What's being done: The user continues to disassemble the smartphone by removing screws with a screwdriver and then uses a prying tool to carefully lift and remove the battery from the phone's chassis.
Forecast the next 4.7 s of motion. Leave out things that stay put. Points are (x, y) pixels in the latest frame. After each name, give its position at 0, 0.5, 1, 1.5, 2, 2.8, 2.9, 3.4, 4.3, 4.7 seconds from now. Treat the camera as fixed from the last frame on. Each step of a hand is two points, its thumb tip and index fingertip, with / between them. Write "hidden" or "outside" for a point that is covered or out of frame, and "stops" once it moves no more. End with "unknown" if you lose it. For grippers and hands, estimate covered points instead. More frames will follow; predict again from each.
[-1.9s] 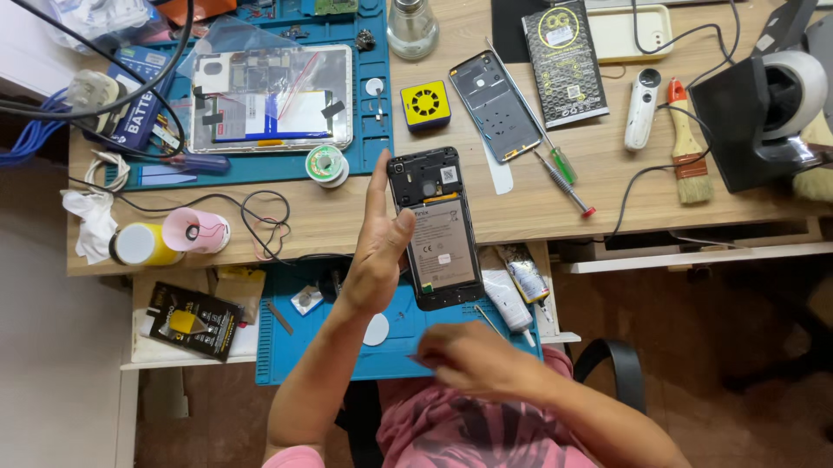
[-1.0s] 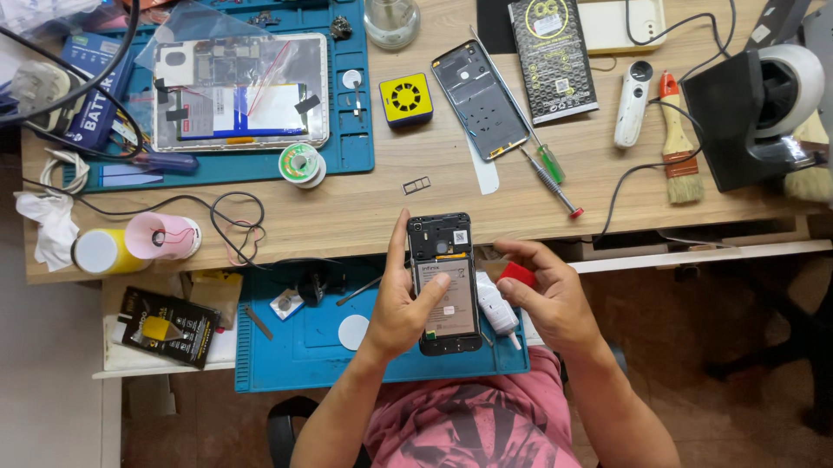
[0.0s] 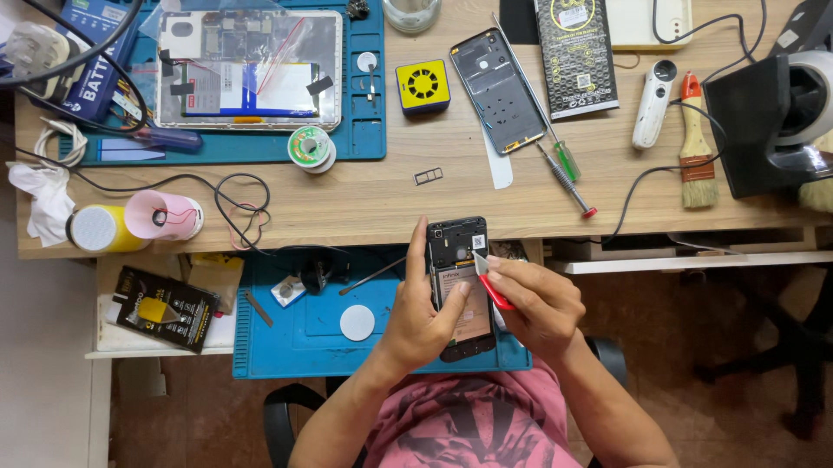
opened smartphone: (461, 289) (465, 290) (468, 293) (471, 295) (442, 278) (456, 294) (459, 293) stops
red pry tool: (491, 282) (491, 282) (516, 246) (517, 231) (490, 271) hidden hidden hidden hidden hidden
black motherboard cover plate: (457, 242) (461, 243) (468, 247) (470, 249) (430, 229) (449, 246) stops
small round fingerprint sensor: (461, 252) (465, 254) (471, 259) (475, 261) (434, 240) (455, 256) (458, 255) (462, 255) (463, 252) hidden
left hand: (455, 283)/(416, 211) (464, 287)/(427, 217) (468, 291)/(440, 223) (470, 294)/(446, 222) (439, 272)/(396, 212) (454, 284)/(417, 214) (454, 283)/(420, 212) (456, 284)/(425, 216) stops
right hand: (491, 291)/(487, 281) (491, 288)/(487, 278) (501, 248)/(499, 244) (509, 236)/(506, 229) (479, 286)/(483, 253) (468, 258)/(468, 255) (471, 260)/(470, 259) (474, 262)/(475, 260) (473, 262)/(472, 257) (469, 257)/(471, 254)

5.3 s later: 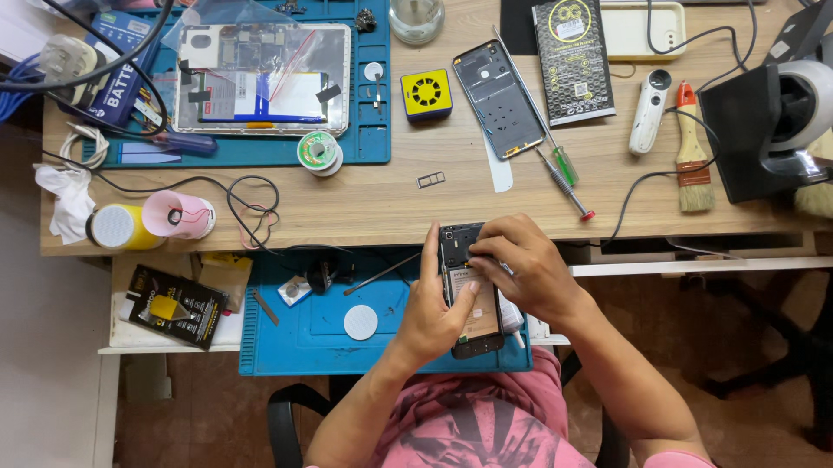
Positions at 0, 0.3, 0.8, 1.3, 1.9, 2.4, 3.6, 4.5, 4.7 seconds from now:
opened smartphone: (471, 290) (471, 288) (472, 286) (473, 284) (475, 288) (473, 290) (440, 294) (455, 283) (456, 279)
black motherboard cover plate: (457, 243) (457, 241) (459, 239) (461, 237) (466, 240) (467, 240) (431, 245) (443, 235) (442, 234)
left hand: (467, 282)/(434, 216) (468, 281)/(433, 216) (469, 279)/(434, 214) (470, 277)/(434, 211) (472, 278)/(439, 214) (470, 280)/(439, 220) (436, 282)/(404, 229) (452, 276)/(412, 222) (452, 274)/(411, 220)
right hand: (473, 254)/(473, 250) (472, 253)/(474, 253) (474, 255)/(474, 253) (474, 253)/(476, 251) (488, 237)/(486, 238) (514, 218)/(508, 225) (510, 69)/(521, 71) (564, 180)/(577, 167) (574, 209)/(585, 190)

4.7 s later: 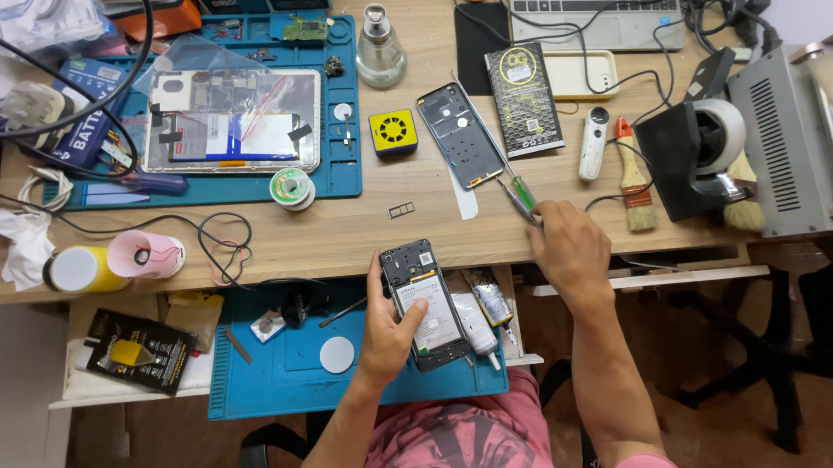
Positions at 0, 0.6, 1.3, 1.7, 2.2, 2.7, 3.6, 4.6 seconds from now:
opened smartphone: (424, 304) (435, 290) (433, 290) (432, 290) (429, 289) (430, 290) (433, 291) (436, 286)
silver screwdriver with red cap: (521, 205) (471, 246) (427, 259) (410, 258) (406, 259) (405, 259) (413, 262) (479, 231)
black motherboard cover plate: (409, 261) (422, 252) (419, 252) (418, 252) (410, 253) (413, 254) (415, 254) (422, 249)
left hand: (420, 299)/(379, 250) (433, 288)/(392, 238) stops
right hand: (530, 231)/(538, 213) (510, 262)/(498, 252) (460, 263)/(455, 262) (452, 267)/(457, 267) (436, 266)/(433, 257) (427, 263)/(427, 240) (448, 265)/(420, 247) (493, 233)/(495, 226)

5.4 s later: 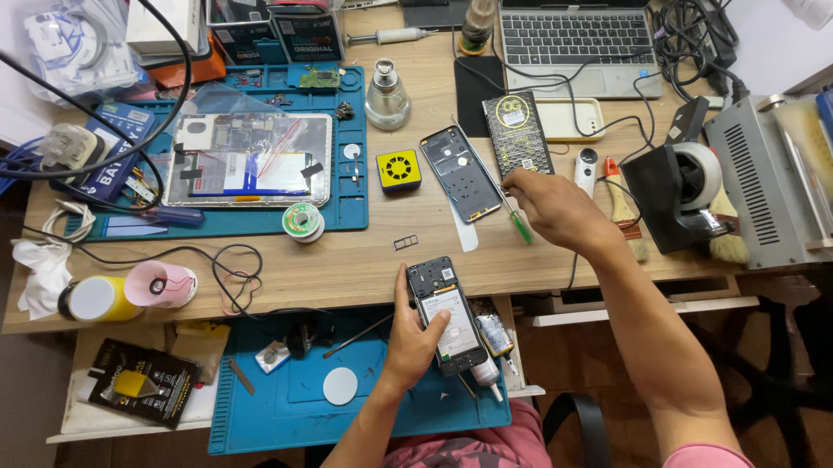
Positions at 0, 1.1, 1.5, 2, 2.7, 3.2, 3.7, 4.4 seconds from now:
opened smartphone: (446, 316) (444, 316) (445, 320) (449, 326) (446, 327) (446, 328) (445, 327) (418, 340)
silver screwdriver with red cap: (509, 192) (480, 197) (478, 299) (526, 270) (515, 264) (516, 266) (522, 258) hidden
left hand: (444, 312)/(403, 264) (443, 312)/(401, 264) (443, 316)/(403, 266) (449, 322)/(409, 266) (444, 322)/(408, 267) (445, 322)/(409, 267) (445, 319)/(410, 267) (416, 334)/(378, 280)
right hand: (514, 187)/(507, 189) (486, 201)/(493, 205) (458, 282)/(451, 260) (461, 292)/(449, 274) (460, 297)/(445, 279) (461, 293)/(452, 277) (464, 271)/(462, 261) (465, 232)/(463, 228)

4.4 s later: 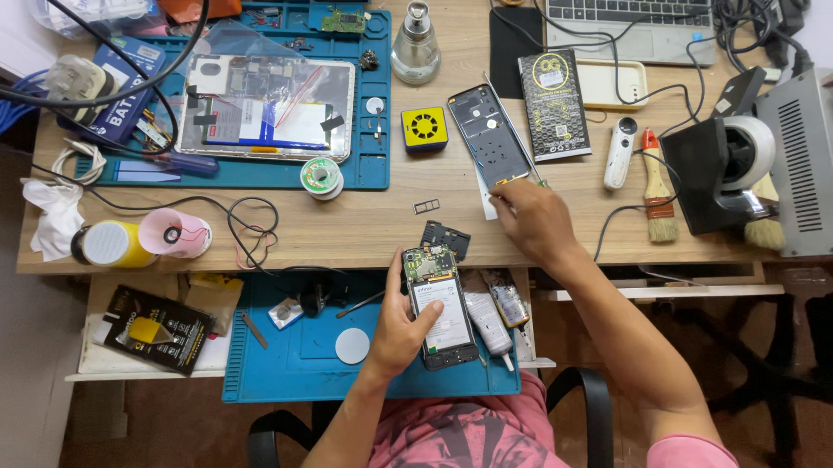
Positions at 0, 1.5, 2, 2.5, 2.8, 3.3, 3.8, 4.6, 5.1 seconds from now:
opened smartphone: (440, 307) (398, 304) (407, 308) (421, 300) (436, 292) (449, 293) (455, 294) stops
silver screwdriver with red cap: hidden (531, 243) (509, 217) (545, 238) (563, 240) (511, 216) (544, 211) stops
black motherboard cover plate: (445, 239) (439, 238) (417, 207) (416, 184) stops
left hand: (439, 300)/(401, 243) (398, 298)/(351, 241) (405, 305)/(360, 254) (418, 295)/(373, 242) (433, 290)/(387, 235) (449, 294)/(402, 231) (457, 294)/(415, 228) (456, 300)/(420, 236) (461, 300)/(432, 237)
right hand: (494, 199)/(492, 194) (458, 253)/(449, 236) (431, 227)/(426, 208) (465, 214)/(475, 208) (500, 216)/(506, 214) (505, 213)/(505, 206) (586, 286)/(518, 317) (576, 290)/(504, 318) (577, 287)/(505, 311)

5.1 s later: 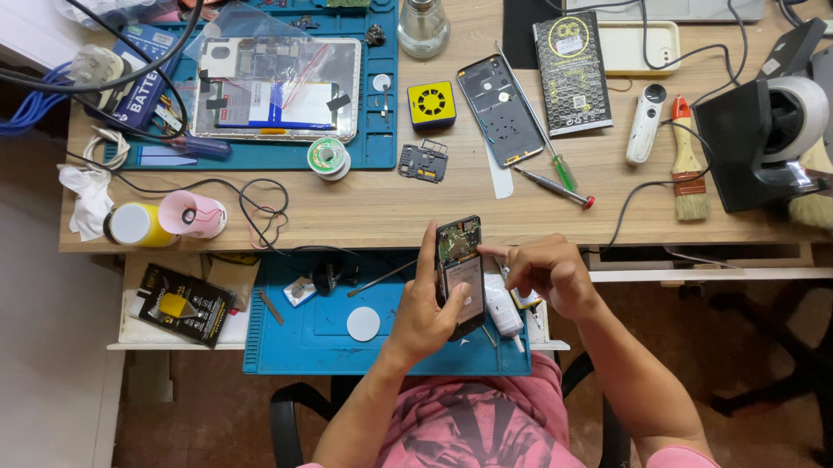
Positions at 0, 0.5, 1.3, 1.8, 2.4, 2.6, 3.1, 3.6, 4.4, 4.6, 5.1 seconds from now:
opened smartphone: (459, 278) (467, 287) (471, 289) (475, 290) (474, 291) (476, 287) (469, 275) (477, 278) (474, 269) (481, 277) (483, 285)
left hand: (463, 282)/(433, 218) (468, 287)/(432, 217) (471, 289)/(438, 223) (474, 295)/(442, 225) (473, 295)/(437, 227) (469, 290)/(432, 223) (464, 286)/(417, 221) (435, 263)/(432, 224) (468, 271)/(460, 229) (480, 275)/(482, 231) (486, 277)/(495, 237)
right hand: (578, 268)/(507, 293) (600, 240)/(525, 283) (606, 255)/(536, 290) (510, 252)/(519, 216) (506, 263)/(500, 230) (506, 270)/(500, 235) (493, 279)/(484, 245) (502, 294)/(501, 249) (523, 266)/(520, 249) (621, 294)/(541, 313) (604, 255)/(534, 290)

